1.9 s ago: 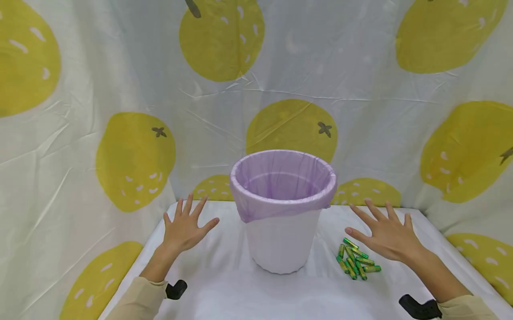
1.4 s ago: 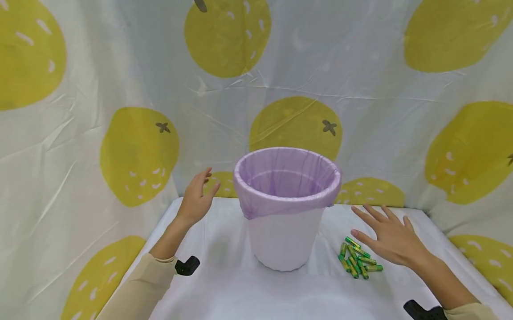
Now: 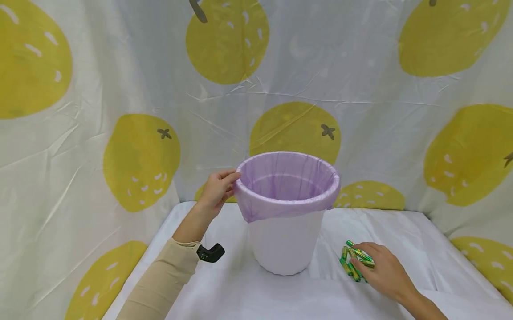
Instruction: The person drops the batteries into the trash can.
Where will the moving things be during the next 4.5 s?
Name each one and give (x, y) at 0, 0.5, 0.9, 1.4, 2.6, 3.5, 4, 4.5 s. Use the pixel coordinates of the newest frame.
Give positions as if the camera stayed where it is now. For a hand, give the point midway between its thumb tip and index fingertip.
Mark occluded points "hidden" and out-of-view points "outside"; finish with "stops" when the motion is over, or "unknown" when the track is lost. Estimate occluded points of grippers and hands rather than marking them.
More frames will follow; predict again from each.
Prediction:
green and gold battery: (345, 266) (345, 266) (346, 265) (344, 263) (341, 259) (343, 252) (346, 246) (348, 236)
right hand: (357, 254) (355, 267) (351, 269) (351, 271) (349, 264) (349, 255) (351, 248) (352, 238)

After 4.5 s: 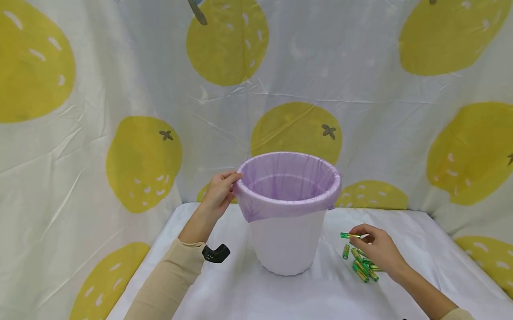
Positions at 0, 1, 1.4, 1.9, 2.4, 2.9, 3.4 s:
green and gold battery: (350, 236) (356, 218) (359, 212) (361, 201) (360, 185) (351, 171) (331, 162)
right hand: (354, 238) (364, 221) (367, 213) (371, 203) (371, 187) (360, 174) (340, 163)

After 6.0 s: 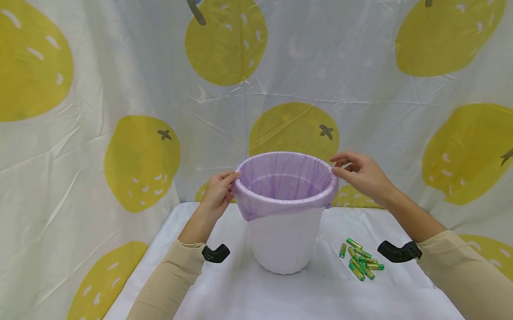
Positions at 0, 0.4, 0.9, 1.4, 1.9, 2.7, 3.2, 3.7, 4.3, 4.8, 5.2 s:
right hand: (338, 166) (345, 172) (352, 181) (353, 196) (359, 213) (372, 235) (380, 253) (379, 264) (379, 268) (380, 267) (379, 264)

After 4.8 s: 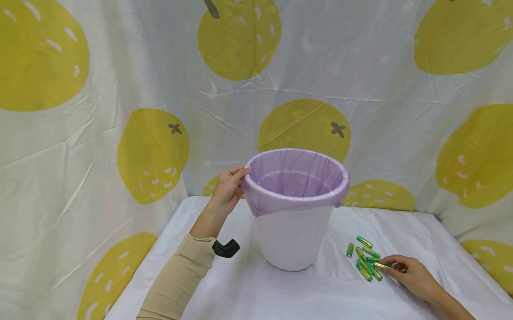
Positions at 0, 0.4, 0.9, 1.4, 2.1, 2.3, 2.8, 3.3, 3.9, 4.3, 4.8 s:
green and gold battery: (383, 266) (384, 263) (386, 256) (384, 248) (379, 235) (378, 230) (377, 220) (376, 208) (372, 188) (367, 174) (357, 162)
right hand: (388, 269) (388, 266) (391, 258) (389, 250) (386, 236) (385, 232) (385, 222) (386, 211) (381, 191) (376, 178) (366, 165)

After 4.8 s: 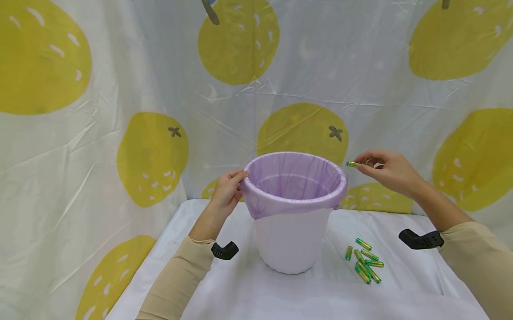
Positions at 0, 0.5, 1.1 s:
green and gold battery: (354, 164) (332, 156) (311, 157)
right hand: (363, 167) (340, 159) (320, 153)

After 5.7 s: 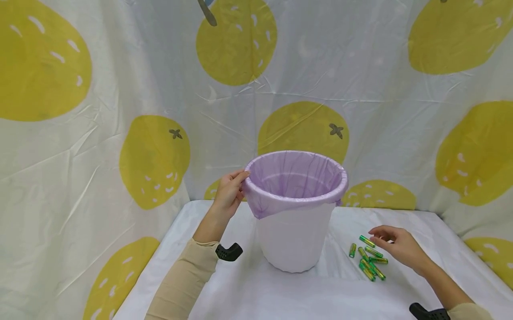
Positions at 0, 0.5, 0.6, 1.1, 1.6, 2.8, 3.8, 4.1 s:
green and gold battery: (379, 260) (379, 260) (379, 260) (377, 260) (378, 259) (380, 255) (377, 239) (376, 236)
right hand: (375, 239) (383, 251) (384, 252) (384, 257) (383, 262) (385, 256) (383, 241) (381, 238)

